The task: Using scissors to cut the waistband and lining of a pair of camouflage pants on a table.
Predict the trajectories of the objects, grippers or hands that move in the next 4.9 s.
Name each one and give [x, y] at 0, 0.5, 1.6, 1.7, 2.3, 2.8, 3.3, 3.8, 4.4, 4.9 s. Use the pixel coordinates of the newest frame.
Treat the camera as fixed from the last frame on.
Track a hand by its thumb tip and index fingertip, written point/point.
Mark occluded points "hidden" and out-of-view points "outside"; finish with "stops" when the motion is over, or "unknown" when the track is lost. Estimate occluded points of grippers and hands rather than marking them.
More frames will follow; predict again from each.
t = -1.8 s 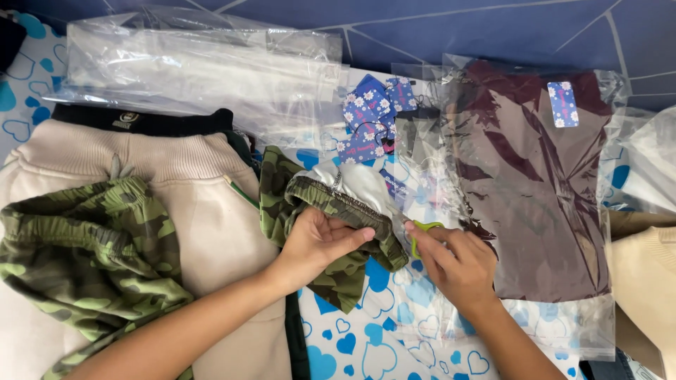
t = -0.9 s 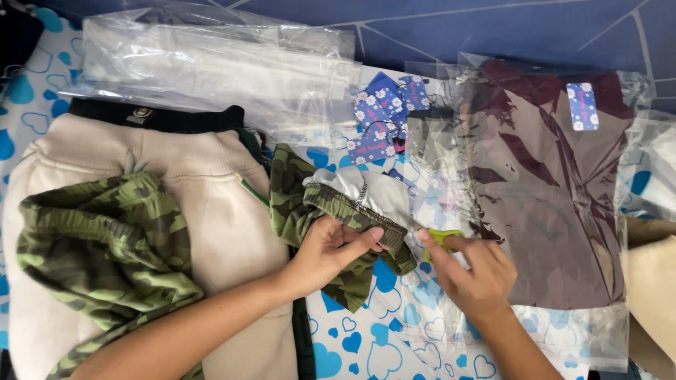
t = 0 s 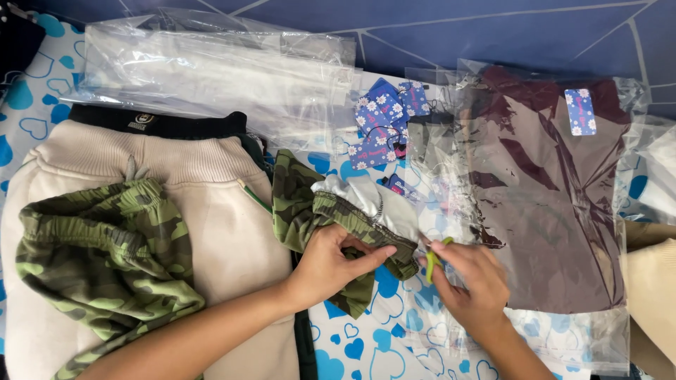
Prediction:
green camouflage pants with white lining: [344, 226] [346, 234] [350, 222] [350, 223] [349, 225] [348, 223] [347, 222] [345, 220] [346, 227] [354, 212]
small scissors with lime-green handles: [433, 251] [428, 281] [427, 251] [425, 250] [433, 248] [415, 254] [420, 259] [416, 260] [389, 310] [448, 226]
left hand: [386, 255]/[370, 256] [329, 204]/[335, 208] [370, 239]/[364, 216] [373, 245]/[368, 219] [382, 256]/[371, 228] [385, 260]/[375, 226] [377, 246]/[379, 232] [386, 256]/[369, 251] [341, 225]/[365, 217] [363, 216]/[362, 227]
right hand: [429, 254]/[432, 243] [409, 296]/[415, 260] [438, 256]/[425, 250] [434, 258]/[420, 254] [443, 249]/[427, 240] [426, 262]/[409, 253] [422, 268]/[415, 258] [424, 263]/[413, 260] [382, 323]/[386, 284] [450, 237]/[460, 211]

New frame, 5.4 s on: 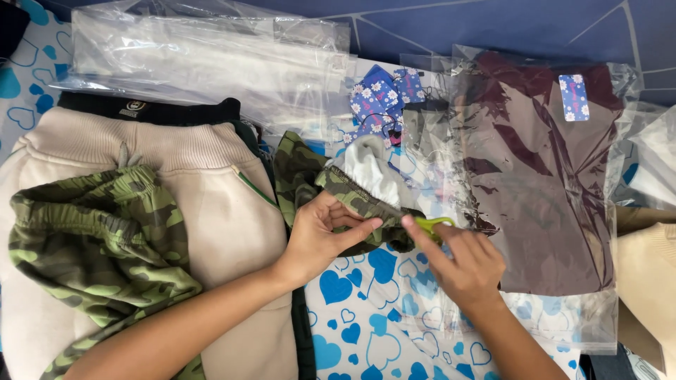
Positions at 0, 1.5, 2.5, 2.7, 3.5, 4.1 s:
small scissors with lime-green handles: [420, 223] [413, 227] [437, 232] [413, 245] [430, 228] [425, 240]
left hand: [372, 227]/[365, 210] [374, 231]/[371, 224] [371, 231]/[374, 209] [370, 240]/[374, 208] [361, 218]/[380, 203] [383, 242]/[388, 220]
right hand: [432, 229]/[404, 222] [417, 237]/[397, 227] [442, 233]/[452, 201] [421, 246]/[402, 245] [439, 233]/[428, 219] [436, 239]/[418, 232]

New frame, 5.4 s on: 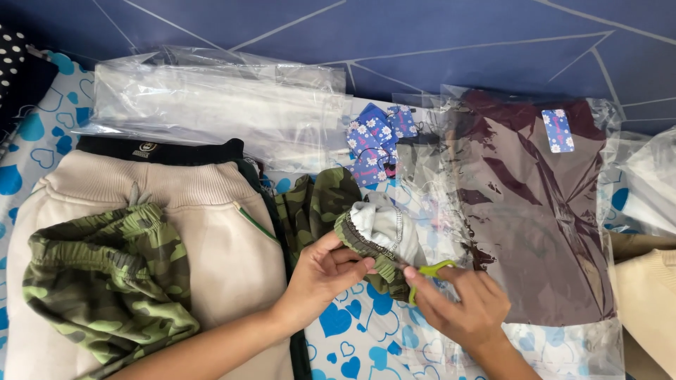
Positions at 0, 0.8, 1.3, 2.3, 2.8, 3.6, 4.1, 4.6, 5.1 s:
green camouflage pants with white lining: [351, 224] [348, 234] [362, 307] [348, 258] [342, 261] [345, 263] [339, 264] [345, 258] [342, 258]
small scissors with lime-green handles: [419, 272] [401, 296] [472, 297] [436, 244] [421, 252] [427, 254] [425, 261] [429, 251] [436, 257]
left hand: [366, 265]/[372, 236] [373, 277]/[380, 252] [371, 334]/[385, 284] [385, 257]/[387, 255] [389, 265]/[390, 260] [391, 273]/[388, 265] [388, 271]/[388, 262] [380, 255]/[386, 259] [379, 245]/[381, 243]
right hand: [427, 279]/[413, 266] [394, 300]/[411, 262] [465, 337]/[437, 289] [445, 248]/[429, 233] [430, 263]/[413, 252] [432, 265]/[412, 249] [430, 268]/[421, 249] [435, 264]/[417, 250] [437, 259]/[439, 243]

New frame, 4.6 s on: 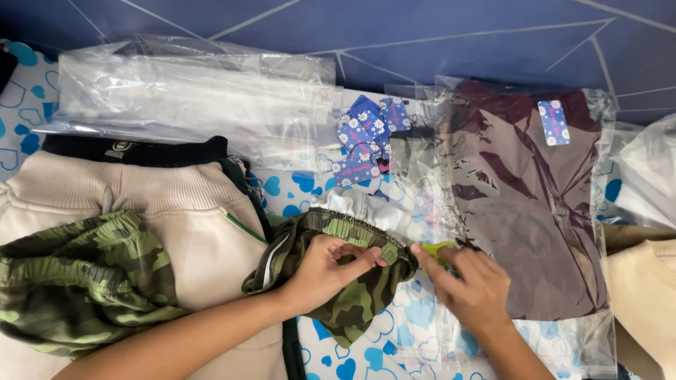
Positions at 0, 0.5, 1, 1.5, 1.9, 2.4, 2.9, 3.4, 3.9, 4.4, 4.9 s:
small scissors with lime-green handles: [425, 250] [433, 257] [414, 268] [417, 263] [415, 262] [432, 255] [421, 250] [422, 265] [427, 264] [411, 273] [423, 265]
left hand: [375, 256]/[381, 260] [374, 247]/[376, 244] [375, 248]/[365, 261] [377, 250]/[375, 251] [376, 250]/[377, 246] [377, 251]/[377, 249] [383, 262]/[372, 260] [377, 276]/[380, 266] [376, 273]/[385, 256] [381, 281]/[389, 263] [361, 276]/[380, 254]
right hand: [431, 263]/[413, 250] [433, 259]/[436, 243] [417, 280]/[416, 261] [424, 275]/[413, 257] [424, 275]/[413, 257] [431, 260]/[432, 246] [421, 265]/[421, 262] [419, 272]/[410, 268] [434, 268]/[421, 258] [412, 280]/[403, 282] [426, 269]/[416, 261]

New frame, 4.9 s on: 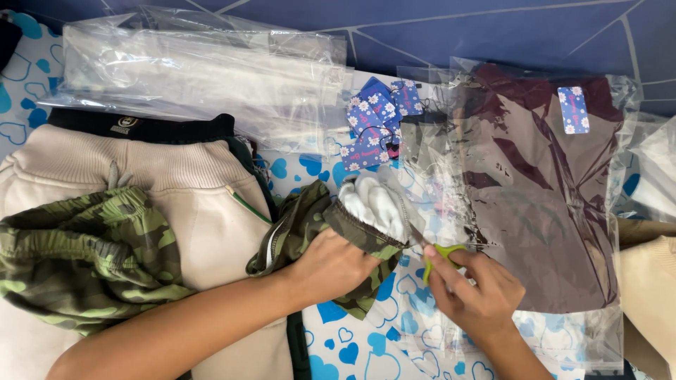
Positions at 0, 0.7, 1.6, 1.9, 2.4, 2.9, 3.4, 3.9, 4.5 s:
left hand: [369, 261]/[389, 240] [368, 264]/[379, 245] [376, 265]/[391, 246] [385, 257]/[388, 246] [384, 253]/[381, 248] [374, 230]/[382, 229] [377, 229]/[384, 234] [382, 238]/[387, 237] [385, 243]/[386, 241]
right hand: [435, 256]/[426, 247] [429, 256]/[412, 242] [431, 264]/[417, 250] [425, 264]/[416, 262] [428, 255]/[417, 246] [432, 249]/[423, 238] [435, 253]/[423, 241] [436, 250]/[419, 236] [431, 252]/[418, 240]

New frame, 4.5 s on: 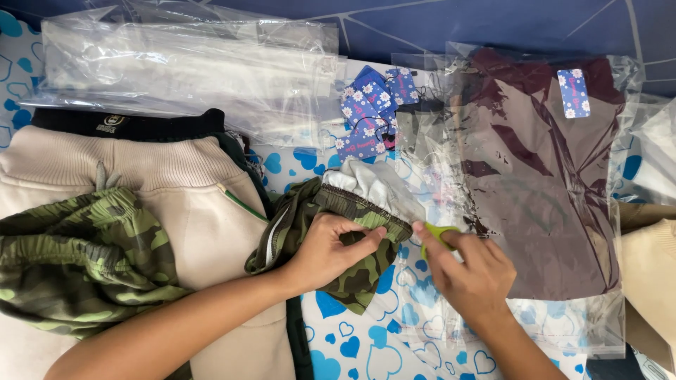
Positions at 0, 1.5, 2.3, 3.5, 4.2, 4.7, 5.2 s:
green camouflage pants with white lining: [336, 232] [363, 268] [359, 254] [354, 261] [350, 248] [355, 247] [356, 246]
small scissors with lime-green handles: [429, 231] [472, 207] [458, 219] [424, 223] [414, 218] [417, 214] [419, 218]
left hand: [381, 237]/[383, 235] [366, 277]/[373, 260] [377, 199]/[373, 221] [384, 216]/[381, 218] [388, 211]/[386, 212] [386, 211]/[378, 218] [381, 220]/[382, 214]
right hand: [429, 244]/[415, 232] [446, 218]/[453, 194] [445, 226]/[461, 191] [429, 235]/[435, 216] [420, 227]/[432, 212] [425, 235]/[435, 210] [431, 235]/[444, 213]

